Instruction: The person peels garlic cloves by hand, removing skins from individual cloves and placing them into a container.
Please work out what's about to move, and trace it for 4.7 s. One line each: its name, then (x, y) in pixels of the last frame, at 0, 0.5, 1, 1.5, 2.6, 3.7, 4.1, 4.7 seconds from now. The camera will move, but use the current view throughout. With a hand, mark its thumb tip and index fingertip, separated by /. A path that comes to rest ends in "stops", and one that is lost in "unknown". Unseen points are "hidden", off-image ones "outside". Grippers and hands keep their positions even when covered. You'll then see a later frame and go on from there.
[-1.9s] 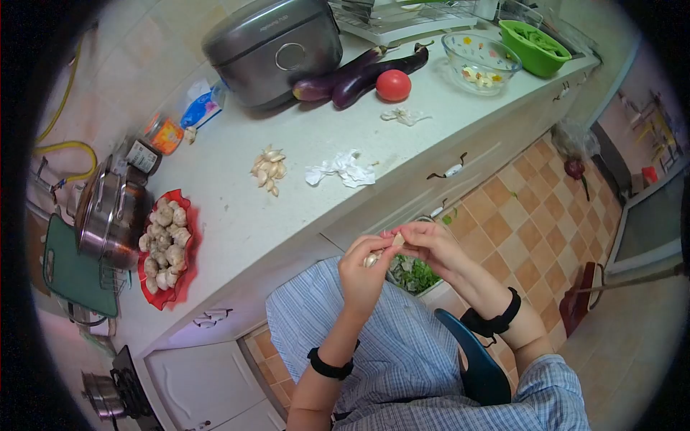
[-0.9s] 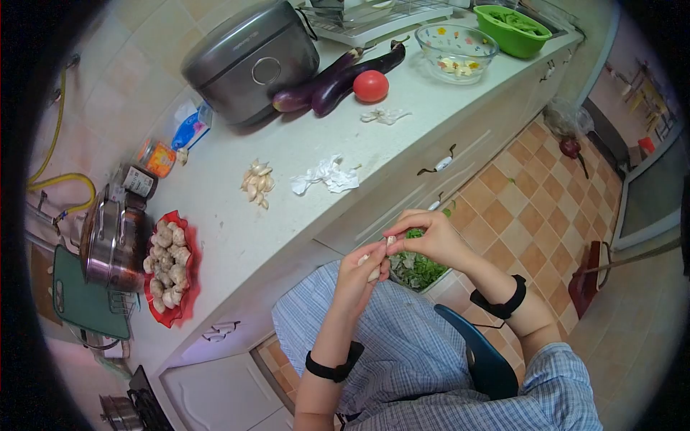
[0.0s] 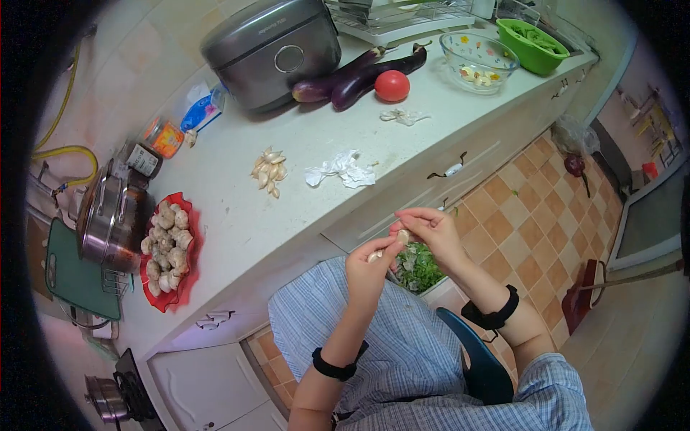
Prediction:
partial garlic bulb: (374, 256) (365, 257) (368, 255) (315, 287) (269, 275) (362, 237) (379, 246) (371, 250)
garlic clove: (402, 236) (413, 227) (343, 211) (264, 194) (275, 195) stops
left hand: (398, 244)/(399, 242) (384, 241)/(386, 233) (379, 245)/(371, 236) (320, 288)/(328, 277) (276, 281)/(271, 265) (366, 234)/(375, 229) (392, 238)/(394, 238) (385, 241)/(389, 240)
right hand: (405, 221)/(398, 215) (416, 225)/(403, 219) (418, 201)/(406, 214) (257, 197)/(257, 202) (264, 262)/(255, 251) (402, 211)/(392, 212) (400, 226)/(395, 221) (406, 229)/(400, 226)

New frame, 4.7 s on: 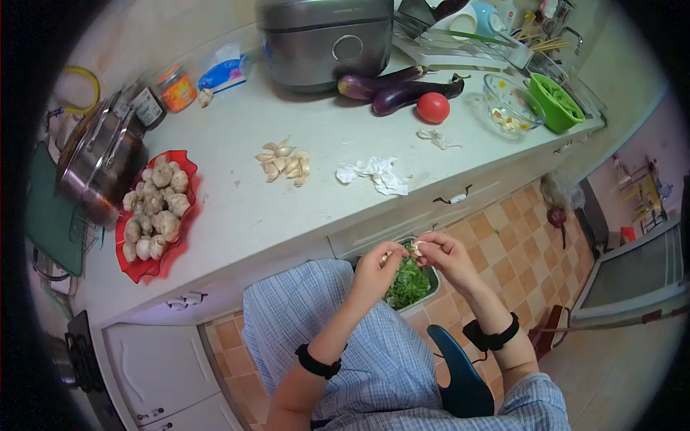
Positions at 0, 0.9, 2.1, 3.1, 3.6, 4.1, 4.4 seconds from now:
partial garlic bulb: (385, 259) (398, 267) (378, 269) (386, 273) (377, 272) (385, 272) (388, 275)
left hand: (401, 252)/(404, 252) (412, 266)/(407, 259) (403, 260)/(404, 255) (406, 267)/(403, 264) (400, 261)/(402, 255) (406, 263)/(405, 251) (405, 266)/(403, 255)
right hand: (424, 245)/(417, 241) (415, 259)/(414, 254) (417, 259)/(409, 241) (419, 261)/(412, 253) (421, 261)/(412, 241) (419, 261)/(408, 247) (417, 264)/(417, 256)

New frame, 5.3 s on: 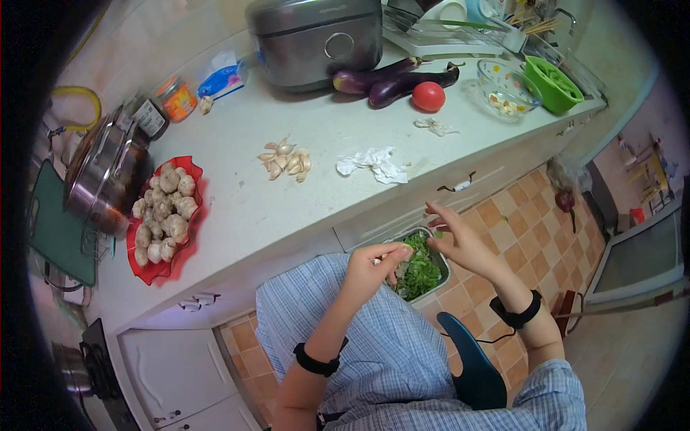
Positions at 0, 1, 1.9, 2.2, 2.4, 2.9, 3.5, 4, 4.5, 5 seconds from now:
partial garlic bulb: (377, 261) hidden hidden hidden hidden (283, 289) (304, 276) (333, 259) (341, 268) (329, 272)
plump garlic clove: (405, 252) (284, 164) hidden hidden hidden hidden hidden hidden hidden hidden
left hand: (404, 252)/(409, 247) (279, 250)/(300, 247) (275, 274)/(284, 265) (278, 277)/(287, 269) (278, 280)/(289, 273) (291, 291)/(295, 268) (302, 260)/(318, 246) (332, 259)/(341, 237) (335, 258)/(351, 237) (326, 258)/(342, 240)
right hand: (430, 235)/(425, 218) (291, 161)/(287, 153) (271, 146)/(264, 138) (272, 156)/(269, 151) (271, 159)/(269, 154) (255, 156)/(260, 141) (308, 282)/(289, 253) (344, 264)/(335, 248) (355, 269)/(338, 255) (364, 219)/(352, 234)

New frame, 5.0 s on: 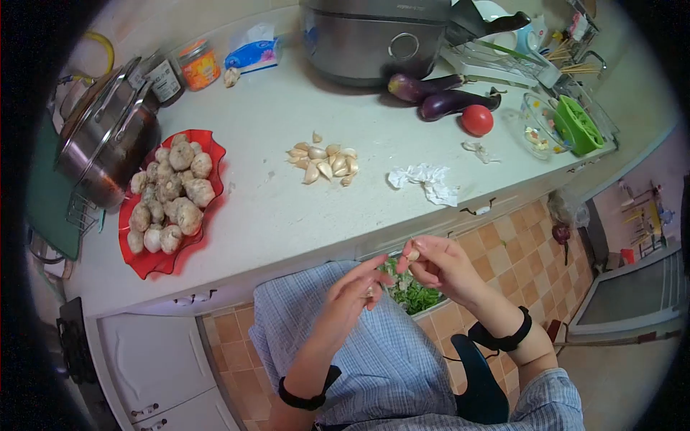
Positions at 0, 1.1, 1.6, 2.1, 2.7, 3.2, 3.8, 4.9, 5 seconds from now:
partial garlic bulb: (369, 291) (334, 285) (352, 293) (357, 292) (374, 279) (401, 280) hidden (420, 288) (420, 289)
slim garlic clove: (413, 254) (365, 267) (387, 273) (392, 273) (410, 259) (431, 262) (445, 268) stops
left hand: (370, 276)/(385, 257) (359, 272)/(367, 264) (380, 284)/(382, 268) (387, 282)/(391, 268) (402, 270)/(401, 254) (421, 271)/(419, 260) (438, 274)/(435, 267) (444, 278)/(447, 276) (445, 279)/(446, 278)
right hand: (422, 242)/(405, 255) (372, 278)/(365, 265) (401, 284)/(395, 271) (406, 275)/(406, 268) (429, 259)/(420, 252) (441, 267)/(439, 261) (459, 267)/(451, 263) (455, 272)/(447, 265) (453, 273)/(444, 268)

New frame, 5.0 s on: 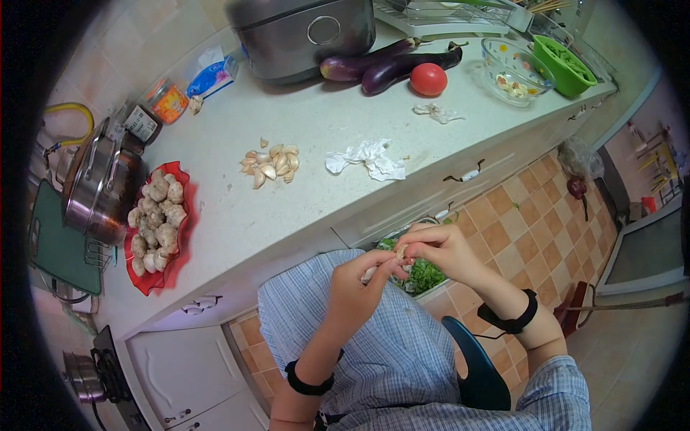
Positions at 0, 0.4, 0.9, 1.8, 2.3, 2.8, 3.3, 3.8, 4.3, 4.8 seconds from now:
slim garlic clove: (401, 253) (395, 259) (405, 257) (403, 264) (403, 270) (404, 268) (397, 257) (396, 254) (399, 257) (401, 263)
left hand: (394, 262)/(400, 260) (388, 262)/(392, 262) (391, 264)/(397, 264) (394, 269)/(393, 260) (394, 272)/(396, 268) (400, 271)/(399, 261) (390, 265)/(389, 257) (389, 264)/(386, 255) (392, 262)/(393, 256) (402, 272)/(395, 262)
right hand: (406, 254)/(397, 249) (407, 259)/(400, 249) (409, 245)/(401, 245) (411, 267)/(409, 260) (414, 274)/(409, 265) (414, 265)/(406, 258) (408, 257)/(398, 250) (405, 257)/(399, 249) (402, 271)/(396, 252) (406, 272)/(407, 250)

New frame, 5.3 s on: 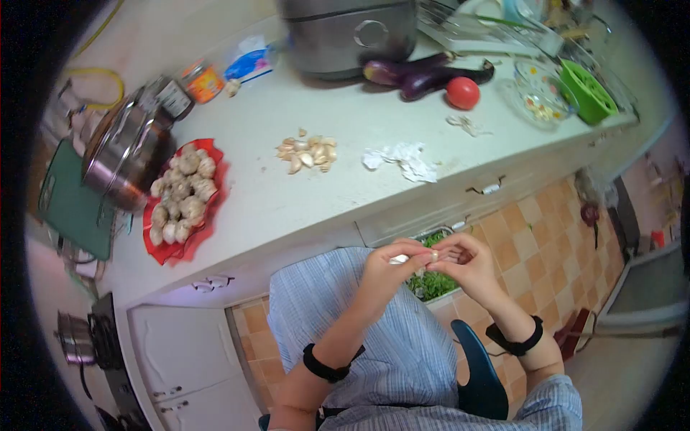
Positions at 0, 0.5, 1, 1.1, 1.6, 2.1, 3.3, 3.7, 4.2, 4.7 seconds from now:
partial garlic bulb: (399, 259) (353, 253) (301, 253) (307, 251) (398, 238) (431, 236) (430, 236) (429, 240) (427, 240) (435, 245)
slim garlic clove: (434, 255) (356, 215) (283, 177) (270, 171) stops
left hand: (428, 258)/(429, 254) (358, 254)/(367, 233) (307, 257)/(315, 240) (320, 258)/(328, 243) (389, 259)/(388, 246) (429, 245)/(431, 223) (419, 252)/(421, 238) (421, 256)/(419, 240) (422, 252)/(423, 233) (430, 254)/(429, 242)
right hand: (433, 265)/(433, 249) (351, 186)/(341, 173) (286, 211)/(277, 197) (307, 256)/(296, 242) (400, 248)/(392, 231) (450, 240)/(446, 225) (433, 245)/(430, 225) (433, 239)/(426, 227) (439, 228)/(431, 222) (434, 248)/(431, 236)

